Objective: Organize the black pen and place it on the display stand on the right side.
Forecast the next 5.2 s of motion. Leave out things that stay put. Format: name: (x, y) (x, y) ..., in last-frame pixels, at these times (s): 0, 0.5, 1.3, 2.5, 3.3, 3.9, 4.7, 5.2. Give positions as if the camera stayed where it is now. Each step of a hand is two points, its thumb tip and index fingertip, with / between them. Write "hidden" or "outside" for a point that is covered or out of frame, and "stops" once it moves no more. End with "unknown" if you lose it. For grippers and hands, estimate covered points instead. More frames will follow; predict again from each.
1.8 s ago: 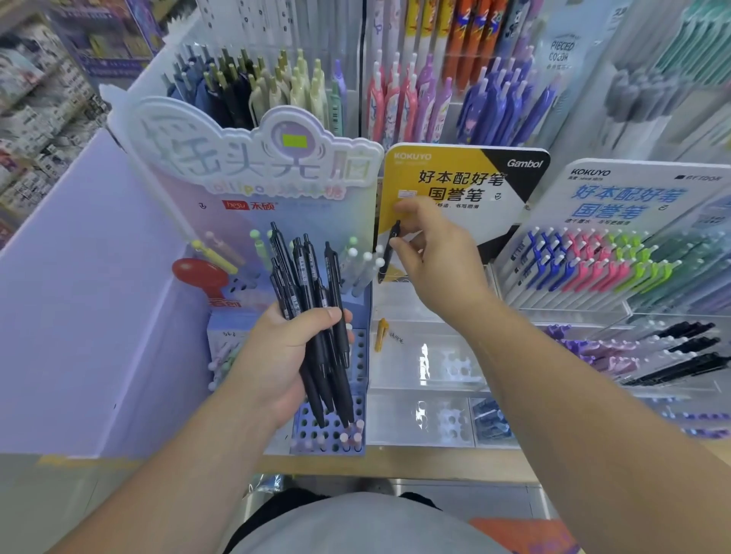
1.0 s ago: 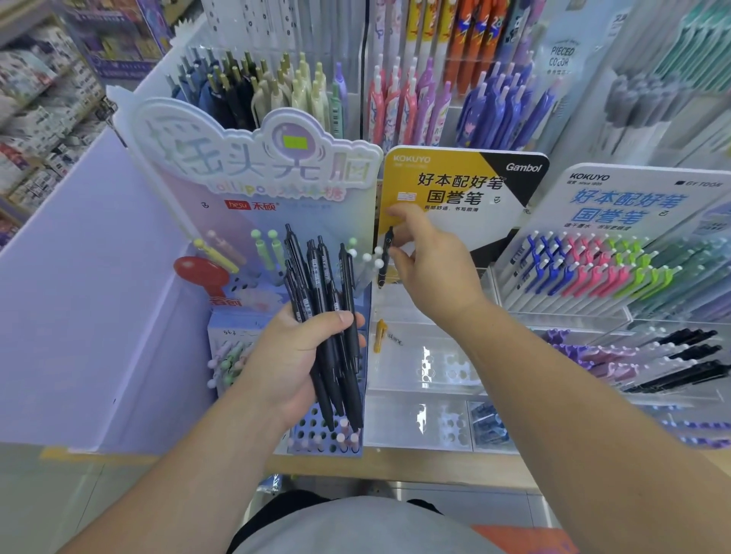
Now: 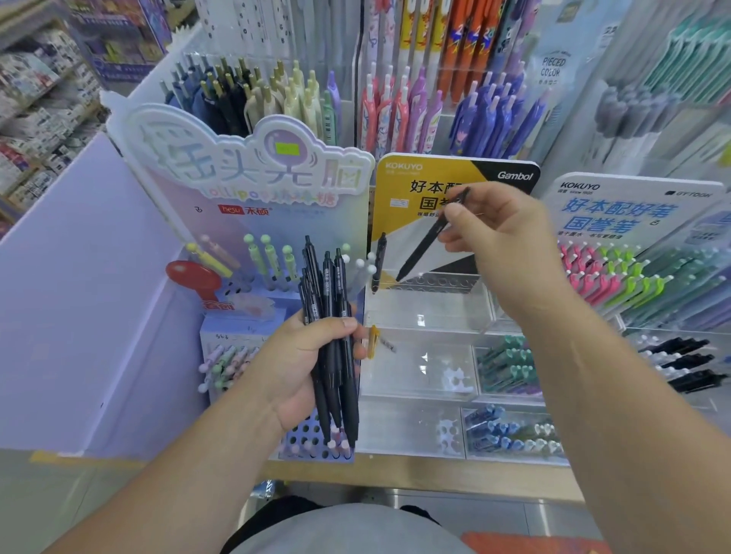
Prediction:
bunch of black pens: (331, 343) (327, 339) (334, 346) (349, 336) (323, 343) (330, 344) (349, 358) (342, 356)
black pen: (431, 236) (396, 250) (391, 262) stops
black pen: hidden hidden hidden (388, 340) (408, 255) (402, 265) stops
black pen: hidden hidden hidden hidden hidden hidden (384, 330) (422, 286)
left hand: (359, 327)/(362, 311) (355, 327)/(356, 311) (367, 337)/(368, 324) (387, 327)/(380, 316) (353, 333)/(353, 322) (362, 333)/(362, 324) (387, 353)/(383, 339) (373, 343)/(369, 331)
right hand: (453, 210)/(447, 199) (399, 234)/(395, 219) (393, 255)/(398, 252) (396, 298)/(400, 299) (412, 244)/(407, 236) (403, 256)/(402, 251) (391, 300)/(395, 318) (441, 254)/(437, 242)

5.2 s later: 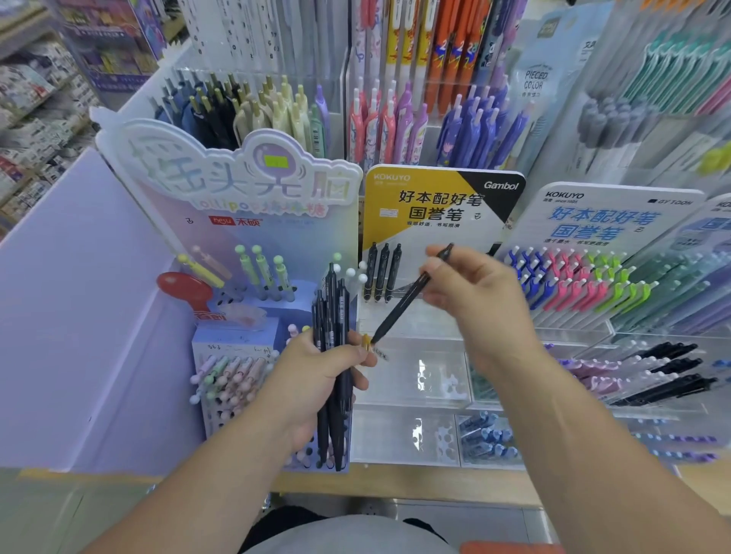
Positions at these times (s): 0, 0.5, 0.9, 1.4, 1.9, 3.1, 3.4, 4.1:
bunch of black pens: (332, 366) (318, 361) (317, 362) (312, 363) (337, 368) (309, 370) (309, 368) (313, 363)
black pen: (411, 295) (419, 254) (384, 268) (368, 284) hidden hidden hidden hidden
black pen: hidden hidden hidden hidden (355, 331) (377, 273) (372, 287) (366, 298)
left hand: (364, 352)/(360, 340) (353, 337)/(346, 339) (352, 335)/(345, 339) (348, 339)/(339, 338) (379, 354)/(365, 351) (341, 337)/(334, 345) (341, 337)/(334, 341) (345, 336)/(341, 339)
right hand: (430, 263)/(426, 252) (427, 236)/(428, 214) (388, 259)/(388, 236) (368, 274)/(379, 261) (351, 302)/(368, 306) (378, 261)/(377, 240) (369, 281)/(381, 256) (368, 288)/(381, 279)

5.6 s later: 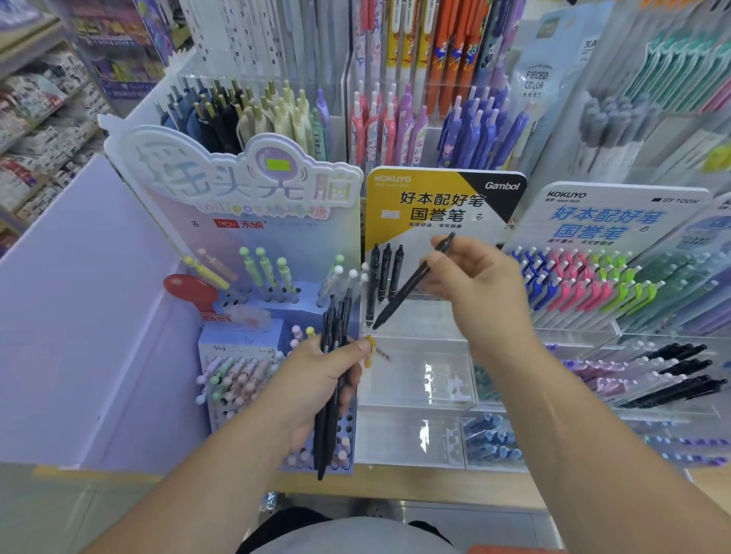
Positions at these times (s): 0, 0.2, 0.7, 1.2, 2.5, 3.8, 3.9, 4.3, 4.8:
bunch of black pens: (330, 386) (317, 386) (311, 381) (316, 377) (340, 390) (329, 370) (336, 369) (350, 375) (338, 381)
black pen: (412, 282) (406, 258) (384, 282) (381, 285) hidden hidden hidden hidden hidden
black pen: hidden hidden hidden hidden hidden hidden hidden (378, 337) (427, 270)
left hand: (369, 342)/(359, 358) (355, 345)/(342, 356) (349, 338)/(334, 349) (358, 339)/(340, 345) (378, 370)/(375, 369) (374, 324)/(357, 334) (377, 342)/(371, 339) (399, 326)/(381, 343) (369, 310)/(361, 341)
right hand: (433, 256)/(431, 241) (418, 244)/(415, 225) (388, 273)/(391, 254) (384, 279)/(388, 261) (425, 234)/(423, 239) (367, 298)/(374, 296) (341, 325)/(362, 331) (392, 305)/(399, 321) (449, 239)/(438, 228)

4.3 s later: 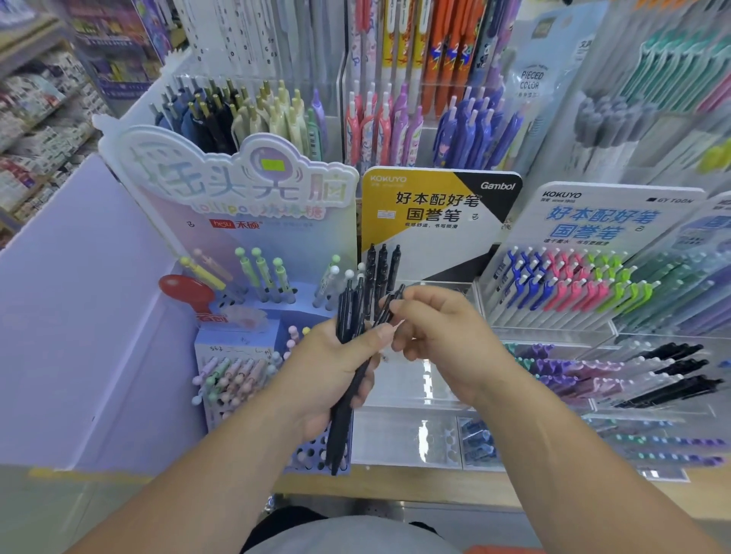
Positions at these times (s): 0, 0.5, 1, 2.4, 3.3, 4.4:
bunch of black pens: (346, 375) (334, 381) (331, 376) (346, 356) (313, 349) (319, 342)
black pen: (375, 337) (423, 270) (398, 283) hidden hidden hidden
black pen: hidden hidden hidden (397, 314) (418, 275) (391, 298)
left hand: (395, 326)/(377, 343) (366, 310)/(358, 341) (331, 338)/(348, 332) (365, 306)/(361, 321) (329, 311)/(340, 304) (332, 304)/(357, 305)
right hand: (388, 305)/(395, 321) (445, 240)/(434, 228) (398, 272)/(401, 243) (430, 275)/(418, 279) (432, 256)/(429, 250) (391, 288)/(399, 282)

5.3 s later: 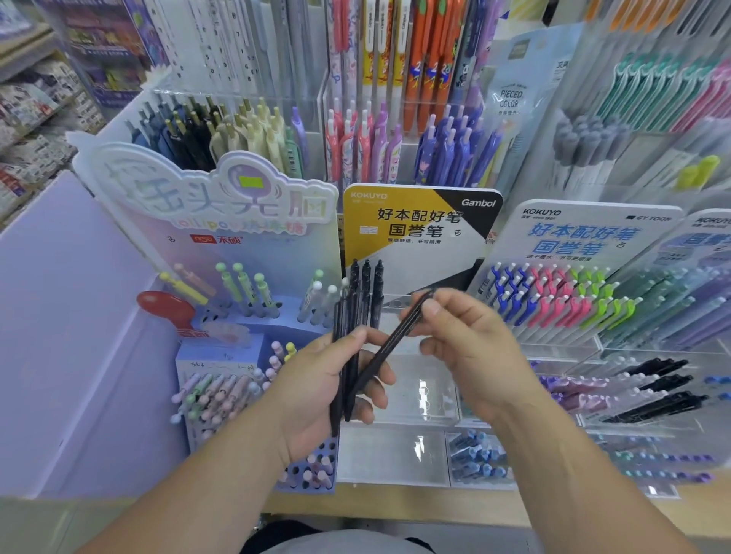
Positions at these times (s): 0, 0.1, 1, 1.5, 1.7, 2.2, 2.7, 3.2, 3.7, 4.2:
bunch of black pens: (344, 360) (335, 356) (315, 354) (321, 354) (340, 362) (330, 383) (315, 366) (319, 367) (337, 377) hidden
black pen: (392, 342) (419, 307) (386, 288) (388, 287) (388, 287) (388, 287) (388, 287) (388, 287) (388, 287) hidden
black pen: hidden hidden hidden hidden (359, 337) (402, 322) (394, 293) (387, 304) (385, 306) hidden
left hand: (367, 330)/(387, 343) (355, 327)/(378, 337) (328, 333)/(357, 323) (341, 336)/(368, 335) (369, 342)/(380, 357) (349, 328)/(373, 343) (319, 329)/(338, 347) (324, 329)/(343, 346) (348, 335)/(364, 350) (374, 300)/(374, 299)
right hand: (421, 307)/(412, 305) (450, 277)/(443, 273) (393, 275)/(392, 269) (398, 285)/(405, 267) (377, 311)/(380, 315) (432, 279)/(429, 283) (399, 278)/(400, 270) (388, 294)/(392, 278) (387, 307)/(394, 309) (425, 280)/(427, 281)

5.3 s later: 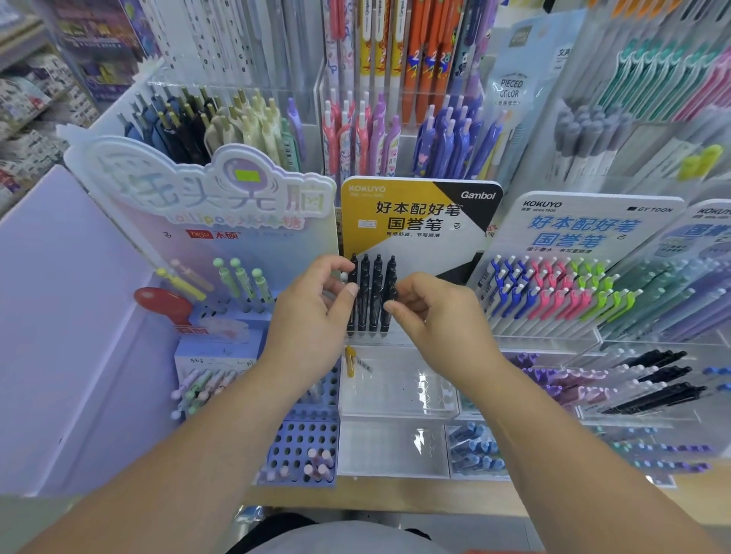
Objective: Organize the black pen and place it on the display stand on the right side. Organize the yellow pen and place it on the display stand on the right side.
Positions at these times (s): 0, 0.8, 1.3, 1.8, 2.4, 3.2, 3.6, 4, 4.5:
left hand: (353, 281)/(356, 266) (406, 431)/(408, 406) outside outside outside outside outside outside outside
right hand: (390, 300)/(396, 291) (540, 503)/(546, 489) outside outside outside outside outside outside outside

